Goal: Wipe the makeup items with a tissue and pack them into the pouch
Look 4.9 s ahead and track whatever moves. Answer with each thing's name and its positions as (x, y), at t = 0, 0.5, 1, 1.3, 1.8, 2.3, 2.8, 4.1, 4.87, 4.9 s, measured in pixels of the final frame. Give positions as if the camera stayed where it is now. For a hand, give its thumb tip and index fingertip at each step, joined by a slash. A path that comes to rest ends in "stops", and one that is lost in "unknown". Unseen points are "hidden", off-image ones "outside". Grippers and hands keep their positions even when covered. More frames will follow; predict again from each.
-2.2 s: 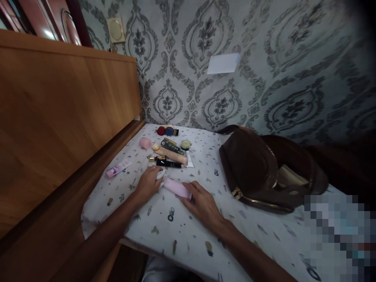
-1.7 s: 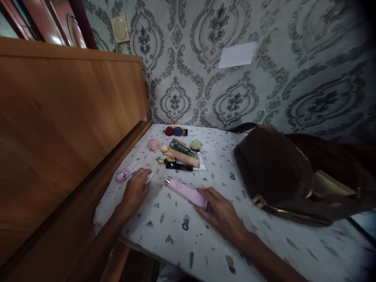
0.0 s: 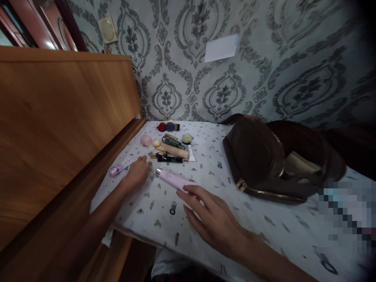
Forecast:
pink cosmetic tube: (176, 180) (183, 184) (188, 186) (180, 182) (181, 177) (194, 185) (192, 182) (185, 179) (193, 181) (196, 184)
white tissue: hidden (169, 176) (178, 182) (161, 172) (162, 171) (184, 181) (177, 176) hidden (187, 176) (190, 186)
left hand: (144, 168)/(151, 168) (166, 177)/(175, 171) (177, 179)/(178, 175) (163, 166)/(164, 166) (162, 165)/(163, 168) (180, 180)/(187, 173) (181, 172)/(179, 170) (175, 168)/(175, 167) (190, 167)/(189, 170) (195, 169)/(194, 172)
right hand: (190, 207)/(175, 195) (189, 193)/(184, 181) (192, 193)/(188, 175) (191, 195)/(188, 175) (194, 184)/(190, 183) (197, 182)/(197, 190) (199, 182)/(200, 191) (193, 191)/(188, 177) (195, 184)/(190, 186) (195, 184)/(191, 187)

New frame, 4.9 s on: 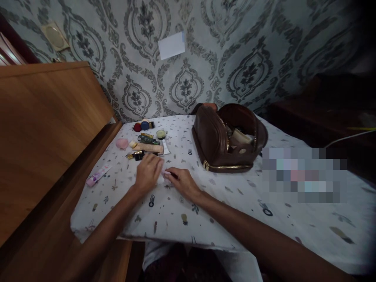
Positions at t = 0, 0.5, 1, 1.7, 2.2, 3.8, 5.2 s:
pink cosmetic tube: (164, 174) (159, 174) (156, 174) (174, 176) (177, 180) (179, 184) (176, 186)
white tissue: (160, 177) (147, 170) (141, 169) (160, 163) (174, 154) hidden (166, 160)
left hand: (162, 161)/(164, 164) (151, 159)/(151, 167) (142, 152)/(146, 164) (163, 149)/(165, 152) (175, 155)/(176, 155) (170, 160)/(172, 164) (170, 157)/(172, 160)
right hand: (166, 174)/(164, 178) (166, 175)/(168, 181) (163, 172)/(164, 179) (174, 160)/(164, 163) unknown

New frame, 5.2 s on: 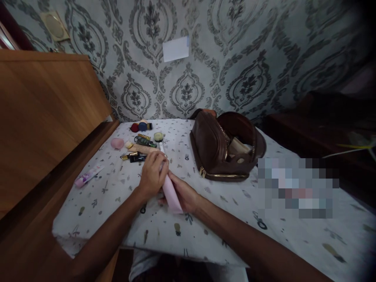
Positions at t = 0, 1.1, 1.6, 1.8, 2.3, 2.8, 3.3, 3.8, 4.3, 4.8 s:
pink cosmetic tube: (170, 193) (175, 191) (177, 169) (181, 193) (170, 190) (167, 177) (167, 178) (156, 170) (158, 187) (158, 176)
white tissue: (162, 164) (161, 168) (188, 188) (181, 178) (155, 166) (155, 161) (154, 157) (143, 166) (153, 175) (149, 170)
left hand: (166, 161)/(168, 164) (159, 154)/(162, 160) (190, 192)/(192, 177) (183, 180)/(184, 167) (162, 154)/(160, 163) (160, 155)/(165, 152) (159, 156)/(160, 150) (144, 147)/(144, 152) (153, 151)/(164, 160) (153, 149)/(152, 154)
right hand: (164, 168)/(157, 177) (164, 167)/(159, 177) (173, 160)/(168, 167) (171, 162)/(164, 168) (161, 173)/(158, 177) (164, 169)/(165, 172) (164, 173)/(163, 181) (157, 180)/(156, 169) (162, 172)/(162, 184) (158, 183)/(157, 182)

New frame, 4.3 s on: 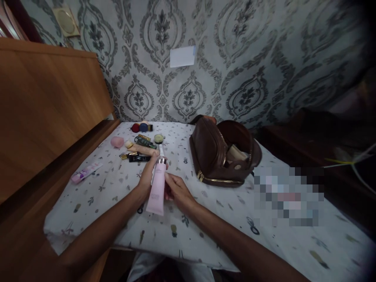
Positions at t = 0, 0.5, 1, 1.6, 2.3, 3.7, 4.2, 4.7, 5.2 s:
pink cosmetic tube: (157, 187) (159, 176) (206, 162) (332, 136) (239, 126) (218, 136) (220, 134) (221, 136) (224, 134)
white tissue: (153, 175) (150, 170) (194, 188) (218, 175) hidden (218, 179) (220, 180) (220, 180) (199, 169)
left hand: (156, 151)/(164, 161) (155, 150)/(153, 155) (201, 166)/(199, 161) (222, 162)/(233, 149) (221, 163)/(235, 147) (219, 169)/(231, 153) (220, 169)/(232, 152) (219, 169)/(231, 152) (202, 169)/(208, 155)
right hand: (163, 172)/(161, 185) (159, 183)/(156, 182) (210, 180)/(203, 174) (329, 147)/(315, 145) (236, 123)/(238, 126) (220, 137)/(213, 135) (221, 136)/(215, 135) (223, 139)/(217, 136) unknown

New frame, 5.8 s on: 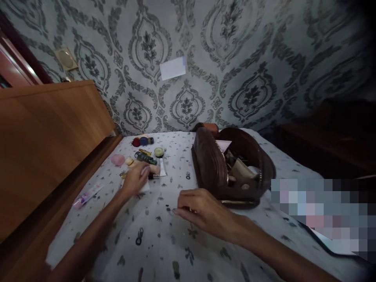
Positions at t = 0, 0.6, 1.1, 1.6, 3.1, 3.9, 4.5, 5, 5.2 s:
white tissue: (145, 185) hidden hidden (142, 204) (127, 206) (136, 206) (152, 224) (130, 221) (128, 224)
dark green bottle: (146, 158) (149, 161) (151, 176) (162, 200) (149, 208) (151, 214) (156, 221) (151, 221) (150, 223)
left hand: (148, 168)/(151, 167) (142, 158)/(149, 157) (141, 179)/(148, 173) (152, 186)/(154, 178) (130, 185)/(129, 195) (140, 206)/(138, 208) (156, 208)/(151, 211) (141, 231)/(135, 217) (139, 236)/(135, 216)
right hand: (174, 209)/(184, 218) (159, 199)/(166, 208) (162, 198)/(165, 186) (165, 206)/(169, 200) (162, 212)/(163, 207) (163, 222)/(161, 215) (159, 229)/(160, 222) (160, 231)/(161, 222) (157, 234)/(159, 224)

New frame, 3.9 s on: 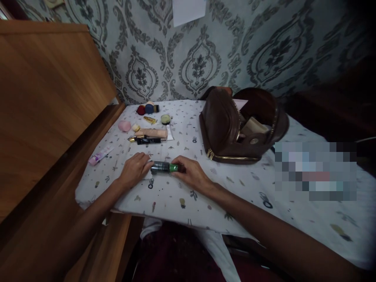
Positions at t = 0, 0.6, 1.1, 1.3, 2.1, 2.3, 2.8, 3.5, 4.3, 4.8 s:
white tissue: (149, 161) (164, 173) (144, 173) (143, 174) (164, 177) (145, 176) (149, 168) (151, 167) (169, 162) (144, 167)
dark green bottle: (163, 167) (168, 172) (163, 173) (162, 174) (169, 176) (162, 176) (166, 167) (166, 168) (173, 162) (166, 162)
left hand: (153, 161)/(150, 163) (169, 161)/(163, 165) (155, 179)/(148, 170) (153, 182)/(148, 170) (174, 186)/(164, 174) (156, 184)/(149, 172) (155, 173)/(150, 163) (160, 174)/(156, 165) (174, 162)/(170, 161) (152, 152)/(157, 161)
right hand: (174, 172)/(173, 167) (171, 178)/(171, 173) (171, 179)/(171, 173) (169, 180)/(170, 175) (169, 182)/(172, 178) (169, 182)/(170, 176) (175, 171)/(173, 166) (175, 174)/(174, 168) (175, 167)/(175, 162) (178, 162)/(177, 156)

